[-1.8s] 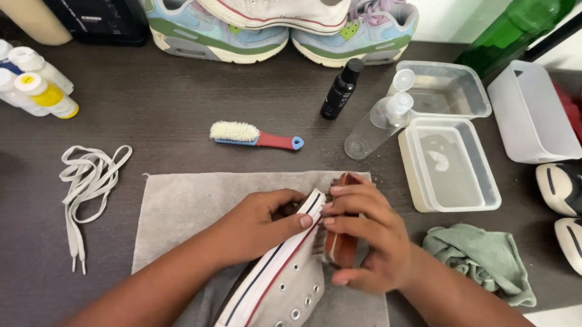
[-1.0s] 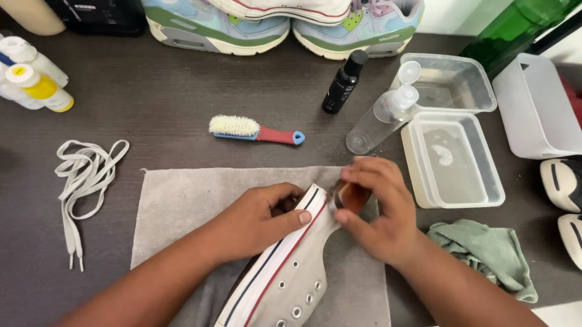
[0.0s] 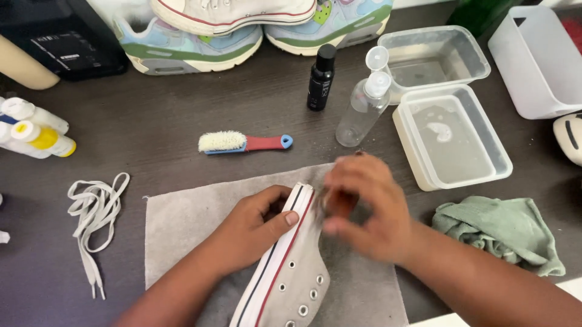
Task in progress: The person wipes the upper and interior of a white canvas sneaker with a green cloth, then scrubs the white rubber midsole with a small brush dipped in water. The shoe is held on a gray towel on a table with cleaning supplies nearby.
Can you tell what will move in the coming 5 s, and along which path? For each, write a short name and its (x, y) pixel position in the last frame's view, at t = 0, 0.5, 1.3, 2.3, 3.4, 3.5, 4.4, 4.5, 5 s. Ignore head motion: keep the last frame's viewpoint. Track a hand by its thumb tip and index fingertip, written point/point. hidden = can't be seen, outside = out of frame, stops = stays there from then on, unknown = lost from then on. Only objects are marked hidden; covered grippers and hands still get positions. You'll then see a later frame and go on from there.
white canvas sneaker without laces: (286, 271) (280, 272) (281, 274) (281, 274) (280, 278) (281, 279) (282, 281) (282, 281) (277, 282)
brown wooden scrub brush: (340, 196) (329, 224) (327, 224) (333, 218) (328, 216) (333, 189) (329, 229) (335, 199) (318, 250)
left hand: (296, 213)/(299, 203) (296, 214)/(301, 204) (296, 216)/(300, 206) (295, 211)/(300, 201) (298, 220)/(303, 210) (299, 222)/(305, 208) (300, 224)/(303, 205) (300, 223)/(303, 206) (297, 227)/(300, 215)
right hand: (325, 245)/(326, 193) (325, 275)/(318, 217) (326, 282)/(314, 223) (336, 264)/(321, 200) (334, 267)/(319, 213) (331, 217)/(326, 179) (326, 289)/(314, 233) (330, 248)/(325, 198) (324, 315)/(305, 254)

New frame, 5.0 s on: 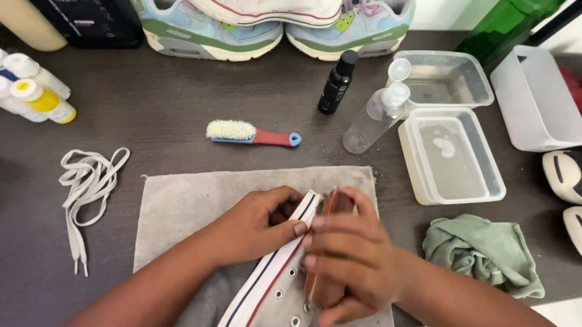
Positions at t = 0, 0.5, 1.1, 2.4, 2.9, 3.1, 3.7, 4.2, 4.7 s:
brown wooden scrub brush: (327, 247) (342, 209) (331, 241) (337, 220) (334, 233) (331, 232) (343, 206) (332, 233) (342, 204)
right hand: (328, 311)/(314, 250) (332, 269)/(328, 214) (330, 305)/(317, 246) (327, 269)/(325, 216) (323, 298)/(312, 244) (318, 290)/(315, 233) (329, 263)/(324, 210) (333, 289)/(321, 224) (338, 243)/(332, 198)

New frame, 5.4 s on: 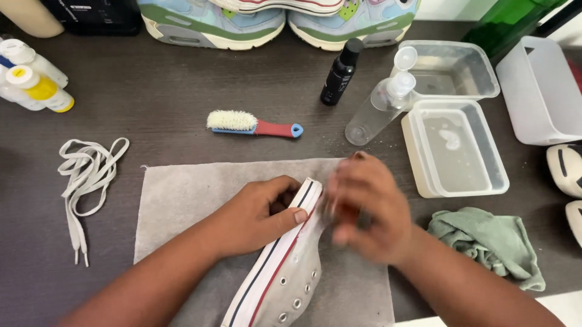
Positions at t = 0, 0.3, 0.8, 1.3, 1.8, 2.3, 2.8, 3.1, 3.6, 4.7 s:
brown wooden scrub brush: (346, 195) (340, 215) (347, 196) (328, 236) (342, 188) (338, 224) (339, 187) (341, 196) (349, 198) (338, 221)
right hand: (334, 248)/(329, 200) (335, 273)/(322, 218) (334, 236)/(332, 189) (324, 304)/(310, 252) (346, 221)/(334, 179) (354, 285)/(327, 211) (348, 221)/(333, 167) (343, 240)/(329, 187) (344, 233)/(336, 181) (349, 274)/(329, 207)

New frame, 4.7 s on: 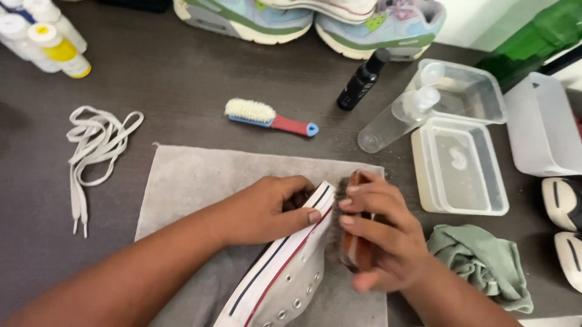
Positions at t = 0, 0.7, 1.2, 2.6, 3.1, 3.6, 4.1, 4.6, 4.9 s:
brown wooden scrub brush: (355, 223) (355, 219) (371, 190) (372, 199) (361, 214) (373, 191) (357, 217) (369, 188) (358, 185)
right hand: (361, 275)/(346, 208) (355, 270)/(343, 213) (360, 219)/(365, 178) (358, 237)/(358, 189) (348, 270)/(345, 213) (354, 226)/(362, 182) (350, 276)/(346, 216) (360, 218)/(361, 173) (357, 211)/(357, 169)

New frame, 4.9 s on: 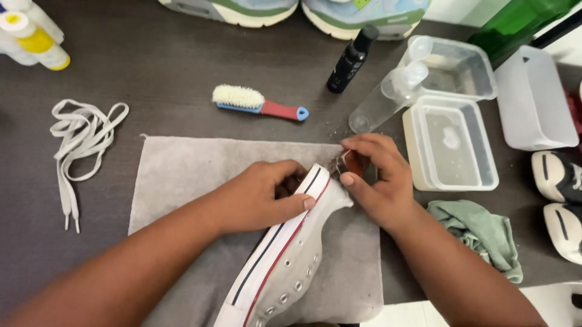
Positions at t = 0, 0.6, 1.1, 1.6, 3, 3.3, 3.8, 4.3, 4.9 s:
brown wooden scrub brush: (347, 164) (348, 181) (353, 178) (346, 184) (349, 185) (345, 196) (348, 170) (341, 203) (337, 209)
left hand: (310, 197)/(306, 182) (311, 200)/(302, 191) (311, 198)/(307, 183) (311, 198)/(307, 182) (312, 197)/(307, 184) (313, 200)/(305, 190) (311, 197)/(307, 185) (311, 202)/(302, 190) (311, 203)/(299, 195)
right hand: (348, 190)/(346, 149) (336, 216)/(339, 170) (340, 210)/(345, 162) (332, 229)/(335, 179) (336, 217)/(339, 173) (338, 240)/(335, 189) (339, 198)/(345, 158) (330, 256)/(326, 202) (331, 259)/(326, 204)

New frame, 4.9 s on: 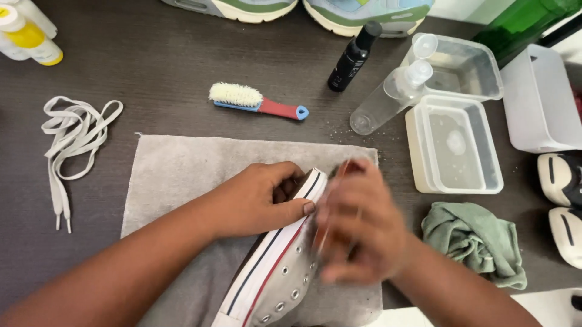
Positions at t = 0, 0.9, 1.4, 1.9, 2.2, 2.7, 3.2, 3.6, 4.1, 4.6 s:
brown wooden scrub brush: (336, 213) (350, 173) (338, 215) (354, 192) (343, 184) (352, 181) (351, 182) (349, 181) (355, 180) (343, 225)
left hand: (310, 205)/(297, 196) (307, 198)/(303, 183) (309, 203)/(303, 185) (310, 202)/(304, 184) (308, 199)/(304, 185) (303, 197)/(304, 184) (301, 194)/(308, 183) (307, 201)/(307, 191) (309, 203)/(306, 192) (309, 196)/(309, 185)
right hand: (329, 266)/(325, 208) (346, 215)/(340, 162) (333, 273)/(319, 202) (377, 232)/(331, 167) (378, 199)/(335, 144) (388, 180)/(343, 153) (398, 201)/(340, 151) (368, 206)/(341, 156) (346, 223)/(349, 157) (339, 285)/(331, 205)

